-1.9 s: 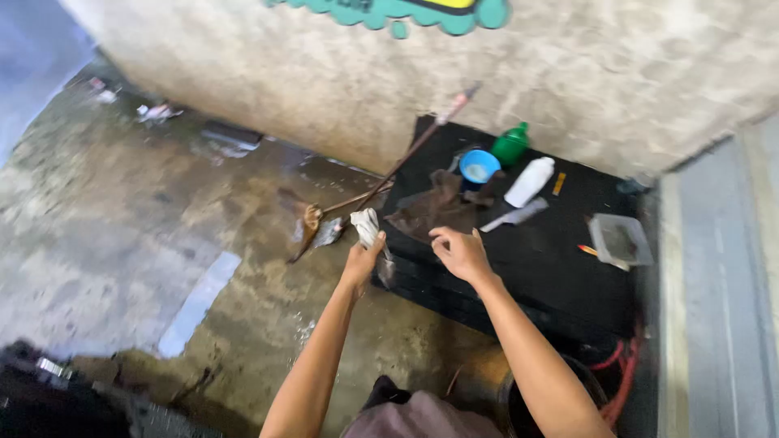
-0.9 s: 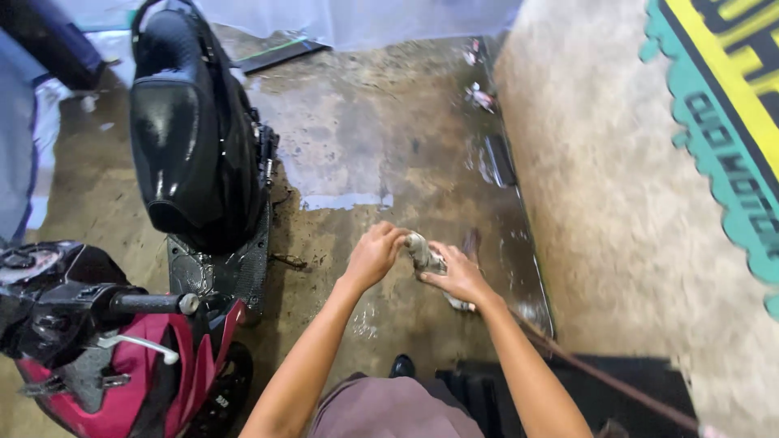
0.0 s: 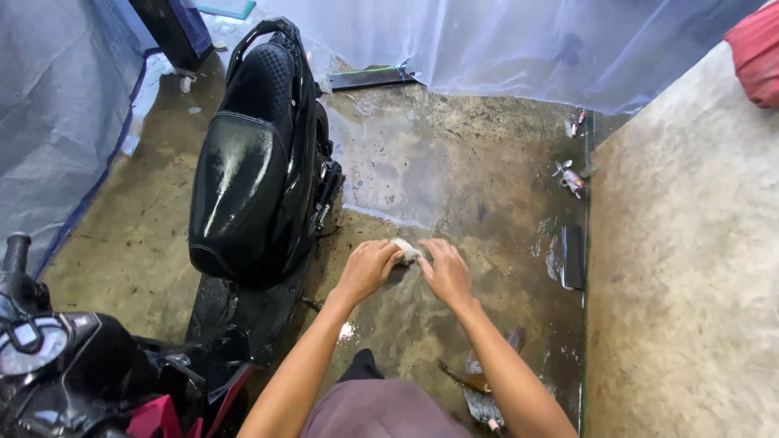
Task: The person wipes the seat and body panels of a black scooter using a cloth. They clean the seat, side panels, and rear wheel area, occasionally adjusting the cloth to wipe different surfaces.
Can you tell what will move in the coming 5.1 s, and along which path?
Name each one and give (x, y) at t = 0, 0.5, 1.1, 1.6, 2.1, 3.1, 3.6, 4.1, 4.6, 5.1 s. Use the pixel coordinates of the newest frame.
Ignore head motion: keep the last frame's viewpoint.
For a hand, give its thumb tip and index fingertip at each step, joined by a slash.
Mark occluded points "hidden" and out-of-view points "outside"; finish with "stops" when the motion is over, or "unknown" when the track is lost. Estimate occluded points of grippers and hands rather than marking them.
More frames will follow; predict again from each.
off-white wiping cloth: (407, 254) (393, 204) (386, 125) (366, 83) (323, 16) (269, 39) (242, 66) (252, 44) (236, 39) (251, 35)
left hand: (399, 255)/(395, 257) (382, 168)/(377, 173) (371, 93)/(366, 104) (296, 33)/(300, 48) (275, 28)/(275, 35) (243, 41)/(225, 47) (242, 45)/(223, 51) (244, 48)/(225, 51) stops
right hand: (422, 262)/(419, 244) (394, 178)/(382, 168) (405, 123)/(401, 124) (354, 58)/(347, 56) (320, 2)/(313, 2) (241, 34)/(230, 32) (218, 77)/(218, 88) (248, 41)/(230, 43) (234, 42)/(225, 46) (252, 34)/(245, 37)

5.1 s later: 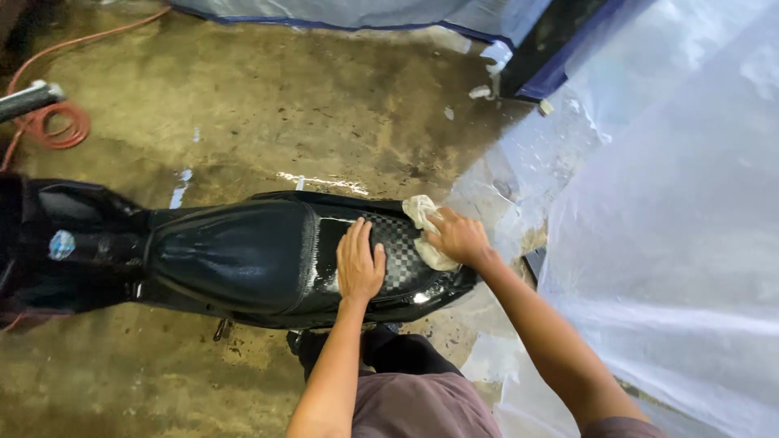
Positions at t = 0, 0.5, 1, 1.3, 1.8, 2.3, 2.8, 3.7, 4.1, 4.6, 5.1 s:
off-white wiping cloth: (428, 232) (471, 271) (458, 262) (427, 300) (455, 276) (394, 301) (411, 248) (369, 244) (313, 227) (327, 231) (228, 204)
left hand: (379, 246)/(369, 223) (386, 249)/(377, 227) (391, 288)/(390, 254) (369, 308)/(373, 275) (362, 300)/(366, 265) (364, 300)/(367, 266) (308, 280)/(303, 251) (253, 274)/(235, 248) stops
right hand: (425, 237)/(427, 221) (460, 298)/(467, 289) (446, 286)/(463, 269) (383, 332)/(405, 313) (449, 265)/(471, 257) (368, 314)/(391, 303) (393, 250)/(410, 250) (375, 234)/(393, 228) (303, 218)/(309, 204) (323, 204)/(334, 204) (221, 215)/(227, 207)

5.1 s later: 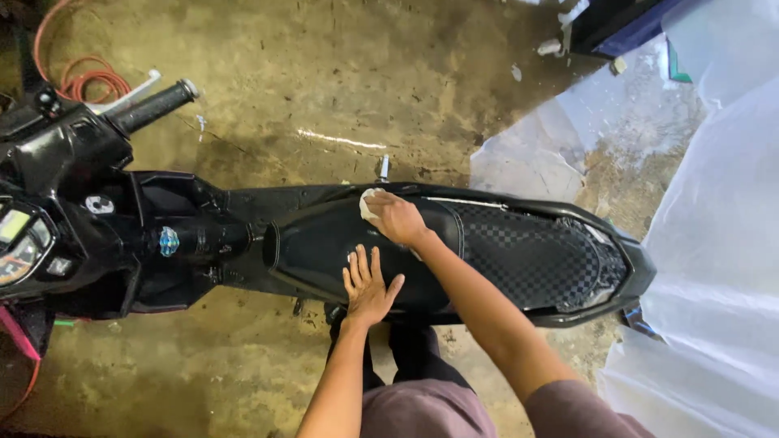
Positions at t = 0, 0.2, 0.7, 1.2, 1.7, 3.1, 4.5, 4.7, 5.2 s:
off-white wiping cloth: (370, 206) (387, 232) (438, 224) (414, 304) (586, 276) (489, 281) (268, 234) (276, 238) (375, 244)
left hand: (401, 275)/(373, 250) (401, 274)/(374, 248) (391, 275)/(375, 249) (376, 287)/(378, 256) (429, 316)/(429, 286) (355, 320)/(362, 282) (238, 295)/(223, 267) (267, 289)/(241, 258) (305, 300)/(284, 266)
right hand: (367, 219)/(366, 208) (394, 250)/(386, 244) (427, 239)/(441, 222) (399, 324)/(407, 308) (550, 281)/(569, 281) (446, 271)/(453, 270) (250, 278)/(264, 267) (285, 277)/(292, 271) (367, 278)/(377, 228)

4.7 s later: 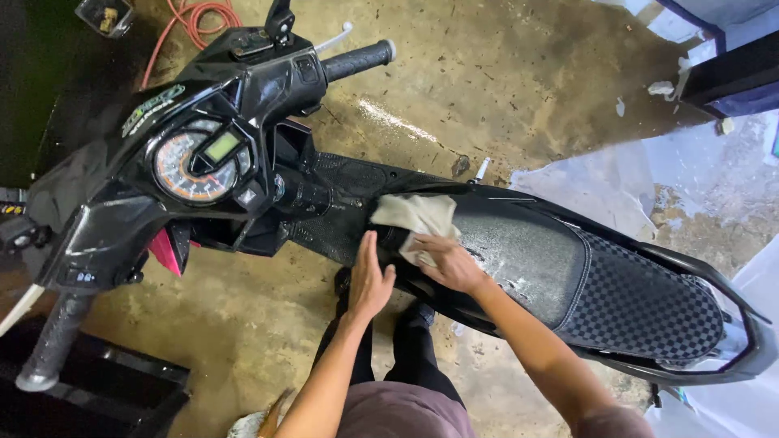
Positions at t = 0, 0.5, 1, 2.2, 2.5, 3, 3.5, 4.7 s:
off-white wiping cloth: (416, 221) (519, 254) (394, 246) (382, 232) (394, 263) (515, 331) (625, 345) (604, 371)
left hand: (390, 267)/(374, 230) (418, 288)/(410, 249) (398, 291)/(378, 252) (354, 264)/(339, 240) (381, 282)/(370, 259) (470, 331)/(464, 314) (482, 324)/(471, 305) (475, 342)/(483, 320)
right hand: (419, 262)/(421, 257) (503, 286)/(523, 239) (405, 270)/(406, 244) (363, 251)/(374, 232) (394, 294)/(400, 286) (519, 356)/(529, 345) (574, 330)/(624, 336) (578, 369)/(588, 366)

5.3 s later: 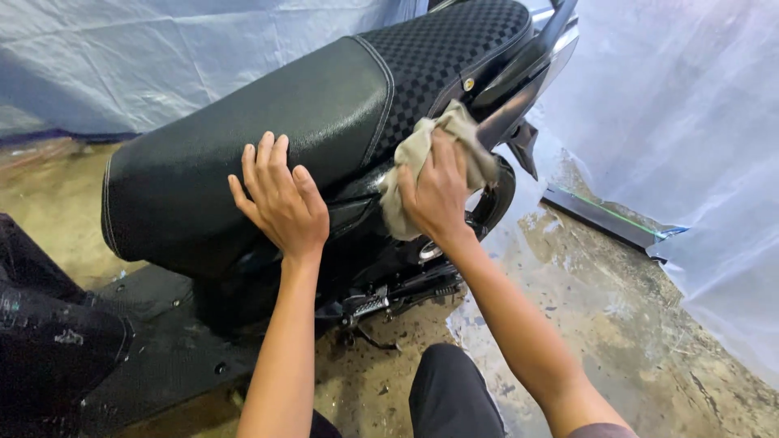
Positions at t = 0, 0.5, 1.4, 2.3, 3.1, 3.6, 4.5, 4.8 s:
off-white wiping cloth: (432, 161) (433, 169) (371, 215) (439, 180) (546, 80) (549, 51) (483, 167) (556, 90)
left hand: (299, 168)/(284, 137) (303, 169)/(287, 139) (290, 174)/(285, 138) (312, 159)/(284, 134) (440, 141)/(429, 108) (441, 143)/(428, 112) stops
right hand: (400, 163)/(418, 142) (402, 173)/(444, 134) (360, 247)/(355, 208) (417, 197)/(452, 161) (533, 32)/outside (553, 23)/(573, 15) (491, 150)/(477, 153) (526, 76)/(517, 80)

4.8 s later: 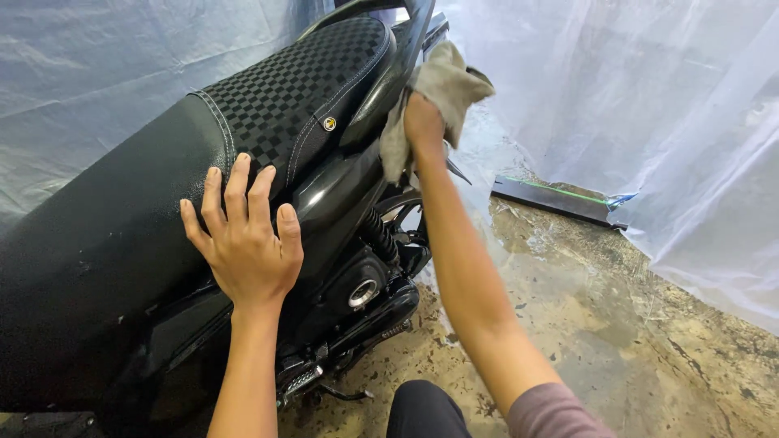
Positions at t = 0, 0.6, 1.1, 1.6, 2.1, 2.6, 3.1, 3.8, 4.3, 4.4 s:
off-white wiping cloth: (441, 97) (353, 245) (426, 118) (430, 314) (402, 134) (311, 225) (311, 219) (384, 153) (433, 125) (444, 131)
left hand: (286, 203)/(267, 170) (275, 210)/(269, 172) (274, 208)/(269, 171) (260, 208)/(262, 176) (263, 204)/(263, 174) (230, 227)/(238, 178) (231, 226)/(242, 183) (253, 216)/(254, 181) (257, 211)/(264, 181) (261, 208)/(268, 179)
right hand: (403, 89)/(399, 94) (343, 251)/(343, 241) (386, 167)/(379, 158) (429, 307)/(432, 291) (386, 138)/(410, 99) (290, 253)/(269, 225) (265, 261)/(264, 234) (340, 177)/(394, 145) (420, 139)/(428, 130) (425, 130)/(434, 119)

